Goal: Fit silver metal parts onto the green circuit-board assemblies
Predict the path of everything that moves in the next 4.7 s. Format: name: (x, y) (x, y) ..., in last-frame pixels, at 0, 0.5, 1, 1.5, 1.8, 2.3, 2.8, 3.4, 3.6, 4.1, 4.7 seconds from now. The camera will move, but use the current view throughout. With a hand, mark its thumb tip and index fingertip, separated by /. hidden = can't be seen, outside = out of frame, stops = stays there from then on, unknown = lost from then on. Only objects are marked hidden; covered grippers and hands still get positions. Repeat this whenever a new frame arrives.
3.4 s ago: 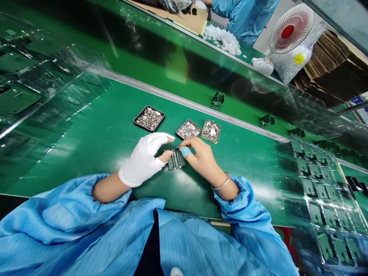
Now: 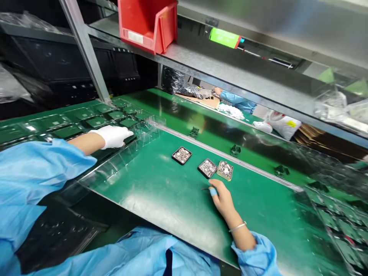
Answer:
green circuit-board assembly: (129, 139) (128, 138) (179, 135) (190, 187) stops
right hand: (212, 186)/(208, 180) (186, 145)/(188, 138) (180, 155)/(192, 136) (188, 197)/(193, 176) (197, 197)/(197, 179) (203, 203)/(198, 191) (212, 191)/(208, 182) (200, 176)/(195, 172) (203, 180)/(198, 176) (205, 182)/(200, 178) (205, 182)/(200, 179)

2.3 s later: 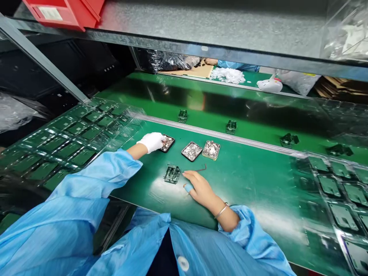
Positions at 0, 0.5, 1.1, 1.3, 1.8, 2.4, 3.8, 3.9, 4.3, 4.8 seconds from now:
left hand: (163, 145)/(164, 144) (163, 141)/(163, 144) (161, 143)/(162, 144) (163, 144)/(163, 145) (161, 144)/(161, 145) (160, 138)/(161, 141) (159, 143)/(160, 144) (159, 142)/(159, 144) (165, 152)/(162, 156) (166, 167)/(166, 160)
right hand: (186, 184)/(181, 174) (196, 172)/(192, 165) (181, 160)/(178, 157) (185, 163)/(181, 160) (187, 165)/(183, 162) (188, 165)/(184, 163) (189, 165)/(185, 163) (189, 165)/(185, 163) (176, 165)/(171, 160) (180, 168)/(177, 169)

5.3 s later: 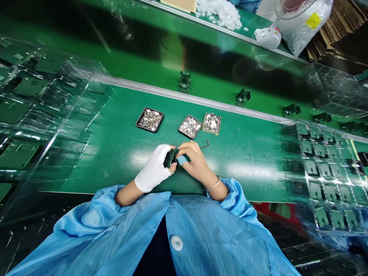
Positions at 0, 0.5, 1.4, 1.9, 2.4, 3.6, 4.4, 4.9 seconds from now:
left hand: (175, 162)/(175, 149) (176, 163)/(176, 150) (180, 161)/(178, 146) (168, 154)/(164, 139) (166, 144)/(169, 141) (183, 137)/(181, 143) (176, 159)/(175, 145) (178, 161)/(177, 147)
right hand: (181, 156)/(177, 157) (185, 157)/(179, 157) (188, 149)/(181, 147) (193, 127)/(189, 128) (193, 130)/(188, 131) (184, 135)/(181, 134) (185, 151)/(183, 153) (187, 153)/(180, 151)

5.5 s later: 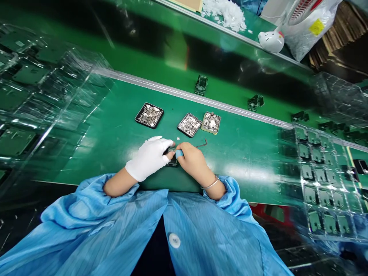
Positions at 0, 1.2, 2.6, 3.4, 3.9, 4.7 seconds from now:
left hand: (171, 151)/(172, 149) (168, 163)/(169, 148) (173, 165)/(177, 148) (175, 151)/(171, 160) (173, 151)/(173, 156) (177, 152)/(180, 149)
right hand: (181, 153)/(175, 152) (190, 155)/(183, 154) (218, 126)/(212, 126) (179, 159)/(171, 160) (180, 156)/(170, 151) (184, 155)/(180, 153)

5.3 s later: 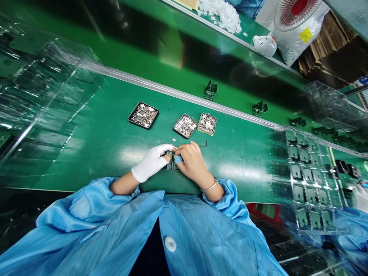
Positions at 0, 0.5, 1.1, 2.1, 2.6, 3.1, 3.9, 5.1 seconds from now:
green circuit-board assembly: (173, 161) (173, 159) (174, 145) (170, 74) stops
left hand: (171, 155)/(176, 152) (173, 153)/(174, 145) (175, 154)/(173, 137) (61, 72)/(69, 72) unknown
right hand: (179, 159)/(174, 156) (178, 154)/(176, 151) (177, 147)/(180, 132) (182, 152)/(179, 141) (180, 153)/(176, 145) (163, 165)/(159, 146) (184, 156)/(181, 142) (186, 149)/(179, 141)

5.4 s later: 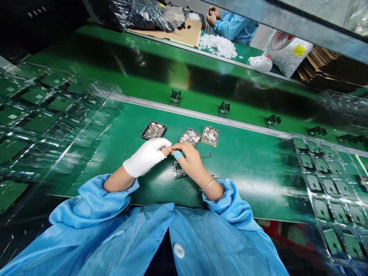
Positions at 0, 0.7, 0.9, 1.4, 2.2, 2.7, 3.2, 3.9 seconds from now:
green circuit-board assembly: (179, 169) (179, 169) (179, 169) (180, 169) (175, 168) (177, 167) (179, 167) (171, 165)
left hand: (171, 148)/(168, 153) (167, 153)/(168, 153) (175, 164)/(173, 170) (182, 178)/(178, 158) (179, 173)/(179, 160) (178, 168)/(182, 158) (179, 167)/(181, 158) (164, 163)/(161, 152)
right hand: (177, 152)/(171, 149) (180, 157)/(181, 158) (174, 167)/(177, 166) (190, 158)/(191, 159) (186, 167)/(182, 168) (185, 166)/(182, 166) (187, 167)/(183, 164) (181, 150)/(180, 151)

